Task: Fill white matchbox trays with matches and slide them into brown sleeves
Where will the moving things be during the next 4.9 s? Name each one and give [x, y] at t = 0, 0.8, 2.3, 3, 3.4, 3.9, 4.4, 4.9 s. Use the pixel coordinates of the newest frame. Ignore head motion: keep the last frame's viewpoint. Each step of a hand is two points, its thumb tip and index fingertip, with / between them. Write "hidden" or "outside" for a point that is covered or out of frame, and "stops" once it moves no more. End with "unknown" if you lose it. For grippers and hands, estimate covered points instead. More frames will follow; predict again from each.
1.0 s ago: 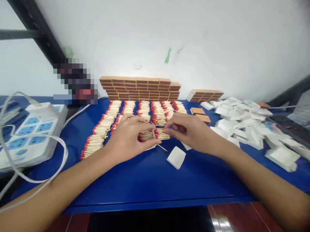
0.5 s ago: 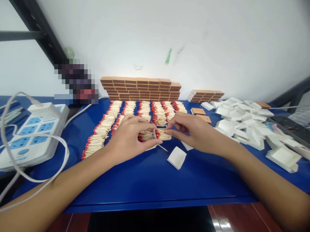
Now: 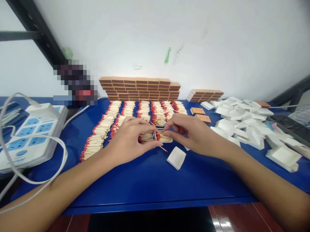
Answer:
white matchbox tray: [163, 135] [163, 135] [163, 136] [157, 128] [159, 129] [155, 124] stops
brown matchbox sleeve: [203, 119] [203, 119] [203, 119] [203, 119] [203, 119] [202, 118] [191, 113] [174, 124]
left hand: [162, 144]/[159, 131] [162, 142]/[159, 132] [162, 145]/[159, 132] [157, 135]/[152, 126] [159, 136]/[154, 128] [154, 131]/[148, 125] [155, 131]/[150, 122] [156, 132]/[151, 125]
right hand: [166, 133]/[168, 134] [166, 135]/[169, 137] [164, 137]/[172, 140] [169, 133]/[161, 133] [171, 133]/[163, 131] [198, 116]/[205, 115] [189, 119]/[192, 113] [174, 133]/[170, 122]

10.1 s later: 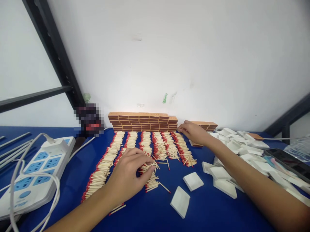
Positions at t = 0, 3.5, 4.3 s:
right hand: [180, 129]/[179, 133] [212, 127]/[209, 127] [199, 141]/[196, 141]

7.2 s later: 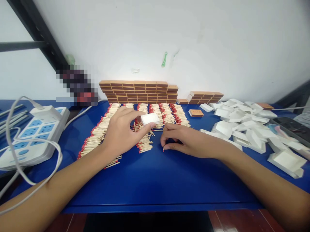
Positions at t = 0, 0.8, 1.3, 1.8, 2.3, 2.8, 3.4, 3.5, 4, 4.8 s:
white matchbox tray: [150, 119] [151, 121] [152, 123] [157, 139] [159, 143] [162, 146] stops
red-tipped match: [164, 149] [165, 134] [167, 135] [167, 136] [162, 137] hidden hidden hidden hidden hidden
left hand: [154, 124]/[147, 118] [154, 126]/[148, 120] [156, 129]/[150, 121] [162, 150]/[155, 137] [158, 152]/[153, 142] [162, 156]/[155, 144] [164, 161]/[156, 145] [165, 161]/[157, 145] [164, 159]/[155, 144] [164, 158]/[157, 145]
right hand: [165, 146]/[163, 149] [167, 134]/[164, 134] [168, 136]/[168, 134] [170, 134]/[174, 136] [165, 136]/[169, 139] [165, 131]/[168, 133] [172, 129]/[179, 132] [173, 124]/[179, 127] [176, 125]/[179, 128] [171, 123]/[173, 124]

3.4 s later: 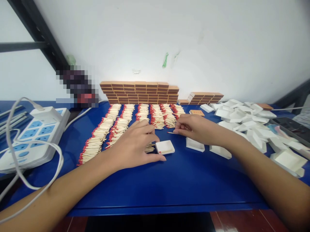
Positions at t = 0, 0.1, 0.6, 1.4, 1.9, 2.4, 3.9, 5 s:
white matchbox tray: [165, 148] [166, 148] [165, 147] [165, 147] [165, 146] [165, 146] [163, 140] [163, 142]
left hand: [167, 161]/[158, 146] [167, 162]/[159, 146] [167, 160]/[158, 145] [166, 159]/[159, 145] [166, 159]/[158, 144] [166, 159]/[158, 143] [163, 148]/[157, 139] [163, 150]/[158, 141]
right hand: [174, 129]/[180, 133] [175, 124]/[180, 128] [177, 125]/[180, 128] [172, 123]/[175, 124] [173, 129]/[177, 133] [173, 132]/[177, 135] [174, 128]/[178, 131] [176, 126]/[179, 129]

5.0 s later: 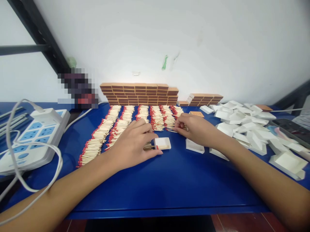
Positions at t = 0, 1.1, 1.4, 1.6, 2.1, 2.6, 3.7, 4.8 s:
right hand: [175, 127]/[178, 130] [173, 129]/[173, 131] [172, 129]/[173, 130] [173, 129]/[174, 132] [165, 139]/[168, 141] [170, 129]/[171, 132] [172, 128]/[173, 131] [163, 138]/[164, 141]

